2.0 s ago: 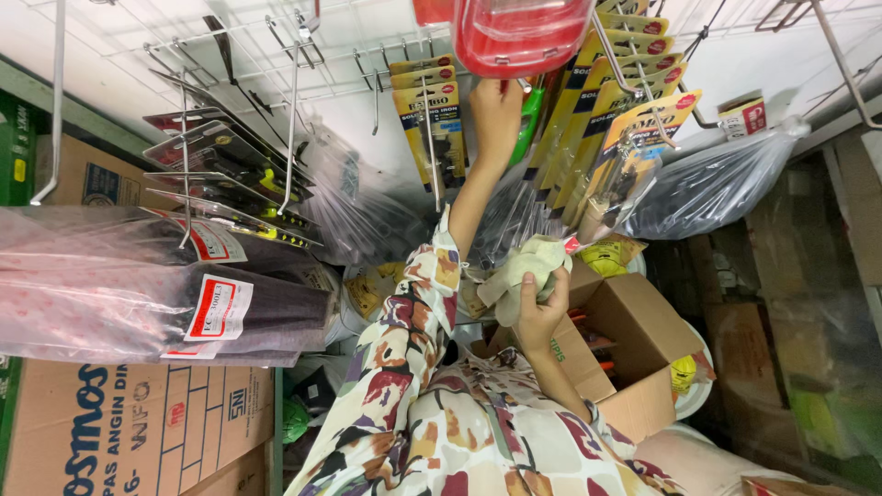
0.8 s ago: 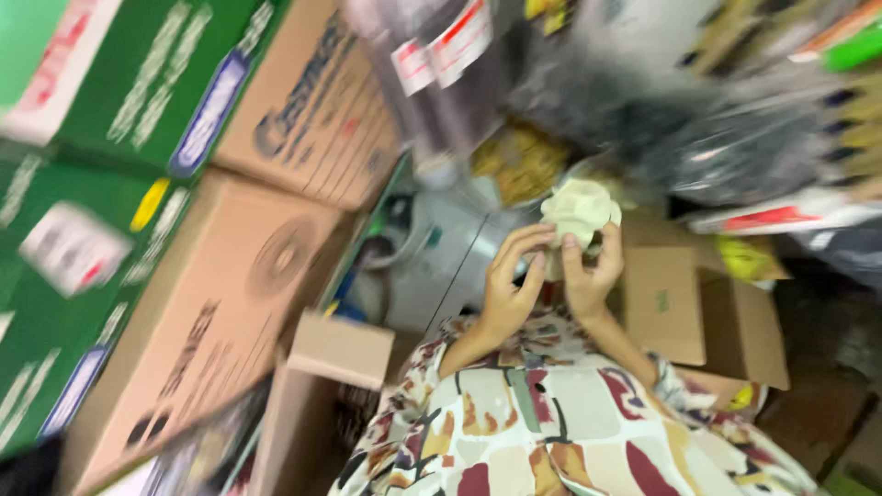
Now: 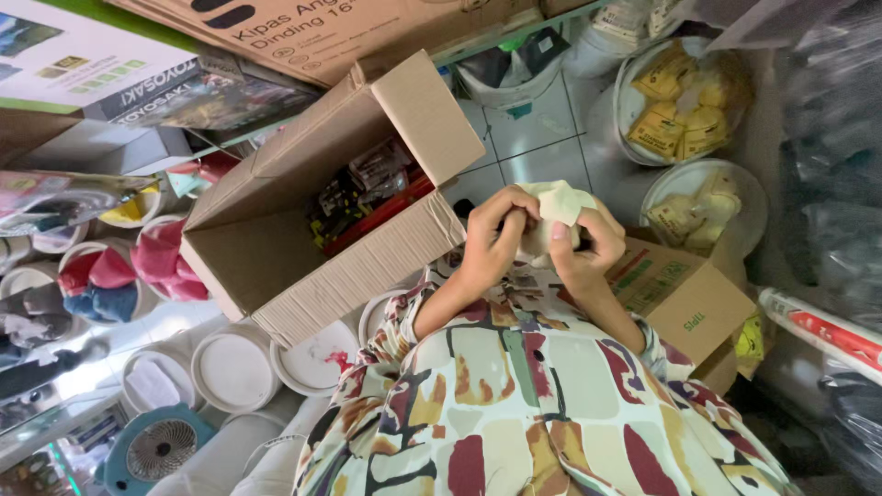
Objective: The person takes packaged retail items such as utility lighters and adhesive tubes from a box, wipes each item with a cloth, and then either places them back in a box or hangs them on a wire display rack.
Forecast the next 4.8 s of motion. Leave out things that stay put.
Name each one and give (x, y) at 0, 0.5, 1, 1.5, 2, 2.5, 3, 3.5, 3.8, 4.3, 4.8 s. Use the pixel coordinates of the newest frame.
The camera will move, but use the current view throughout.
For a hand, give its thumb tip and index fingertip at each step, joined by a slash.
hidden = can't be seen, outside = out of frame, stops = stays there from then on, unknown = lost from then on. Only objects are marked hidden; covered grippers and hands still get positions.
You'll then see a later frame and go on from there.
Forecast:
pale yellow wiping cloth: (554, 216) (392, 252) (352, 231) (380, 229) (375, 234) (391, 192) (428, 176) (529, 240) (527, 233) (599, 291) (533, 271)
red carded utility lighter: (378, 214) (378, 214) (378, 214) (378, 214) (382, 159) (342, 146) (446, 168) (458, 242) (455, 251) (514, 224) (451, 180)
left hand: (520, 209)/(534, 212) (362, 255)/(373, 248) (304, 196)/(307, 187) (354, 188)/(359, 180) (342, 183)/(346, 185) (299, 145)/(306, 138) (398, 203)/(398, 175) (414, 237)/(421, 225) (429, 241)/(439, 228) (324, 187)/(381, 153) (426, 182)/(455, 131)
right hand: (557, 221)/(563, 207) (395, 247)/(406, 239) (364, 208)/(373, 208) (400, 212)/(404, 213) (392, 215)/(397, 218) (406, 185)/(419, 170) (406, 192)/(428, 169) (519, 210)/(592, 183) (534, 201)/(576, 191) (701, 254)/(695, 236) (605, 251)/(597, 235)

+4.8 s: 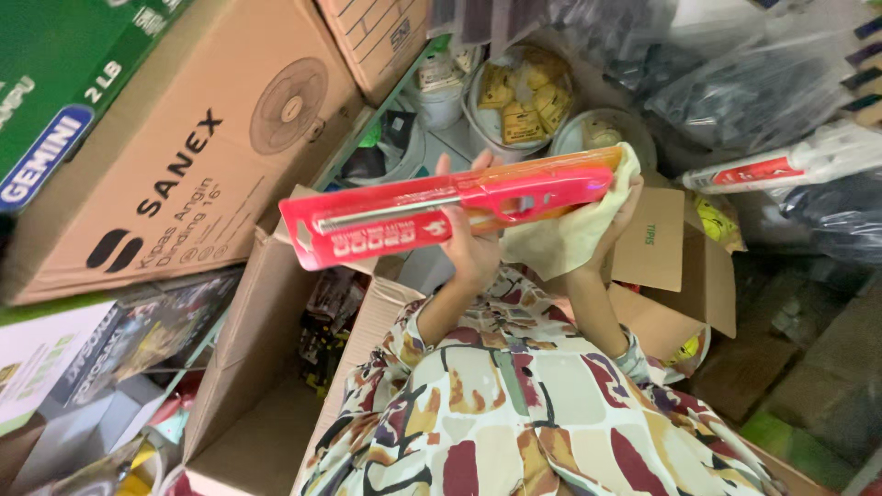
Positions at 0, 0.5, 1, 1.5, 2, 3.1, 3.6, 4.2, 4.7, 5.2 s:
pale yellow wiping cloth: (579, 231) (594, 173) (590, 232) (786, 146) (607, 164) (616, 242) (777, 149) (712, 218) (733, 234) (625, 186)
red carded utility lighter: (462, 204) (490, 123) (472, 105) (476, 107) (548, 131) (622, 191) (612, 206) (671, 186) (721, 188) (662, 63)
left hand: (453, 209)/(446, 160) (510, 139)/(506, 124) (483, 112)/(486, 102) (484, 134)/(554, 114) (508, 167)/(549, 162) (629, 150)/(662, 196) (658, 202)/(661, 217) (695, 168)/(694, 136) (693, 217)/(717, 144) (645, 110)/(698, 127)
right hand: (627, 173)/(609, 168) (602, 190)/(617, 151) (590, 243)/(582, 224) (802, 135)/(830, 107) (592, 180)/(596, 141) (600, 262)/(603, 228) (793, 122)/(828, 99) (742, 192)/(743, 172) (736, 188)/(754, 182) (610, 190)/(666, 159)

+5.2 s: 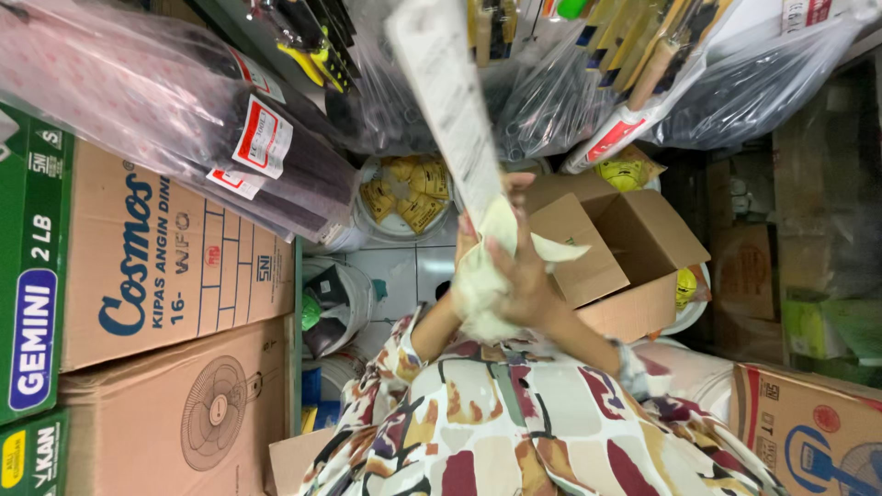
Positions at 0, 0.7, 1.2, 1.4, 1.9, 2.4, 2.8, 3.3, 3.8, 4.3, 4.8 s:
pale yellow wiping cloth: (489, 276) (553, 284) (536, 270) (620, 271) (605, 259) (662, 202) (647, 143) (567, 126) (570, 109) (567, 117) (605, 188)
red carded utility lighter: (458, 131) (424, 165) (418, 149) (457, 157) (529, 169) (684, 118) (683, 89) (593, 96) (556, 69) (568, 55) outside
left hand: (453, 221)/(508, 187) (413, 188)/(454, 153) (418, 196)/(436, 155) (479, 189)/(461, 150) (583, 217)/(531, 167) (621, 177)/(630, 151) (610, 103)/(620, 76) (576, 41)/(580, 18) outside outside (569, 15)/outside
right hand: (483, 280)/(499, 240) (542, 298)/(541, 263) (553, 274)/(558, 260) (678, 259)/(648, 254) (615, 253)/(599, 261) (679, 204)/(648, 186) (660, 141)/(634, 131) (619, 83)/(605, 76) (598, 92)/(589, 89) (598, 101)/(587, 98) (644, 175)/(629, 168)

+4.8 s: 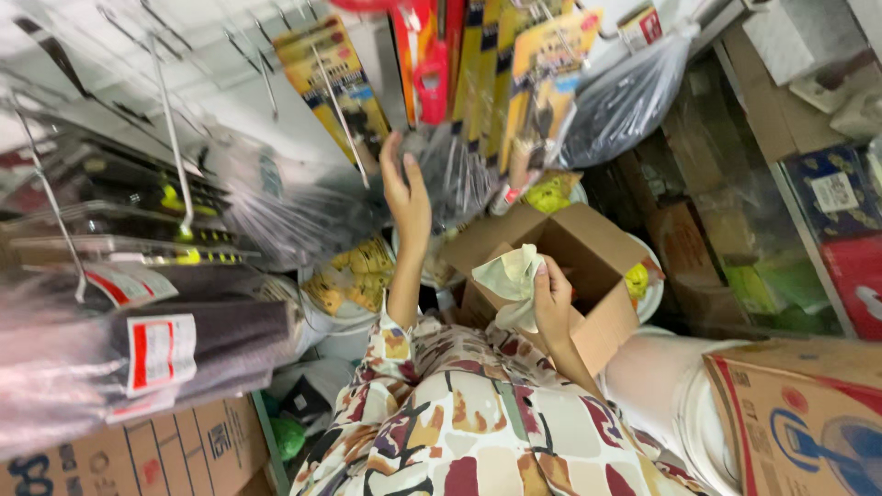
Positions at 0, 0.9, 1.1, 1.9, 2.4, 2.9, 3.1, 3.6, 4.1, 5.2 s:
pale yellow wiping cloth: (511, 285) outside outside outside outside outside outside outside outside (473, 452)
red carded utility lighter: hidden hidden hidden outside outside outside outside outside outside (415, 420)
left hand: (410, 156)/(398, 136) outside outside outside outside outside outside outside outside outside
right hand: (540, 265)/(526, 257) (431, 487)/(423, 483) outside outside outside outside outside outside (398, 485)/(374, 465) (449, 419)/(452, 415)

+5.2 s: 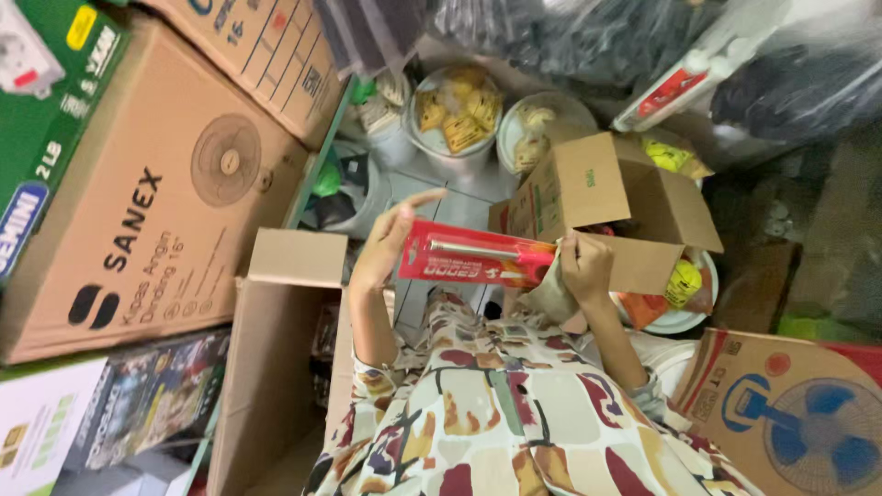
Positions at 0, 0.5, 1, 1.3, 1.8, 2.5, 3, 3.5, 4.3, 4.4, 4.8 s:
pale yellow wiping cloth: (554, 289) (538, 225) (659, 152) outside outside outside outside outside (581, 23) (590, 37) (618, 79)
red carded utility lighter: (482, 256) (496, 152) (510, 51) (540, 37) (545, 40) (567, 51) (548, 89) (529, 96) (569, 91) (576, 100) (542, 77)
left hand: (411, 209)/(439, 196) (520, 127)/(528, 136) outside outside outside outside outside outside outside outside outside
right hand: (568, 234)/(563, 243) (581, 179)/(573, 193) (718, 137)/(694, 143) (596, 23)/outside (567, 2)/outside outside outside outside outside (609, 4)/(624, 0) (599, 77)/(593, 73)

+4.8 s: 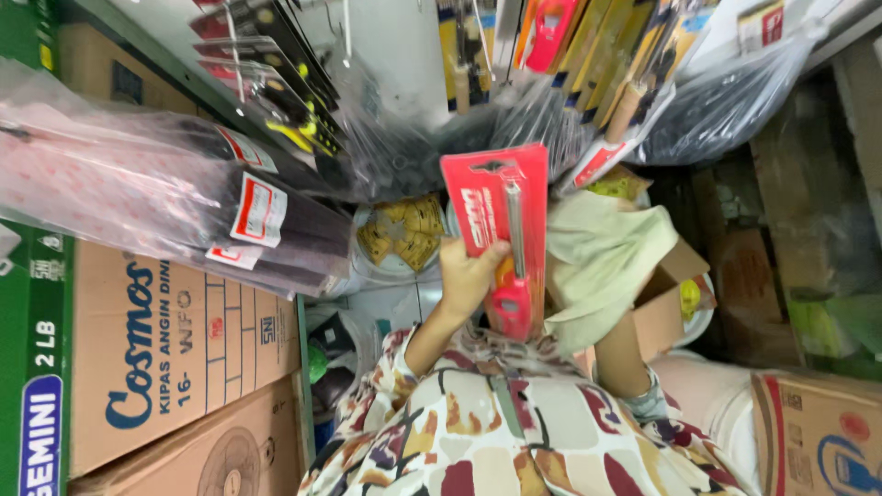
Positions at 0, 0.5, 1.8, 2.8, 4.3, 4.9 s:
pale yellow wiping cloth: (604, 262) (593, 309) (622, 311) (577, 287) (751, 235) (737, 261)
red carded utility lighter: (504, 237) (566, 248) (557, 187) (509, 184) (665, 290) (611, 216)
left hand: (505, 239)/(505, 234) (565, 262)/(560, 263) (599, 266)/(575, 212) (555, 253)/(569, 222) (606, 340)/(609, 306) (569, 292)/(562, 257)
right hand: (586, 272)/(571, 257) (596, 272)/(578, 261) (670, 293)/(641, 282) (578, 311)/(584, 300) (783, 223)/(765, 221) (783, 236)/(761, 221)

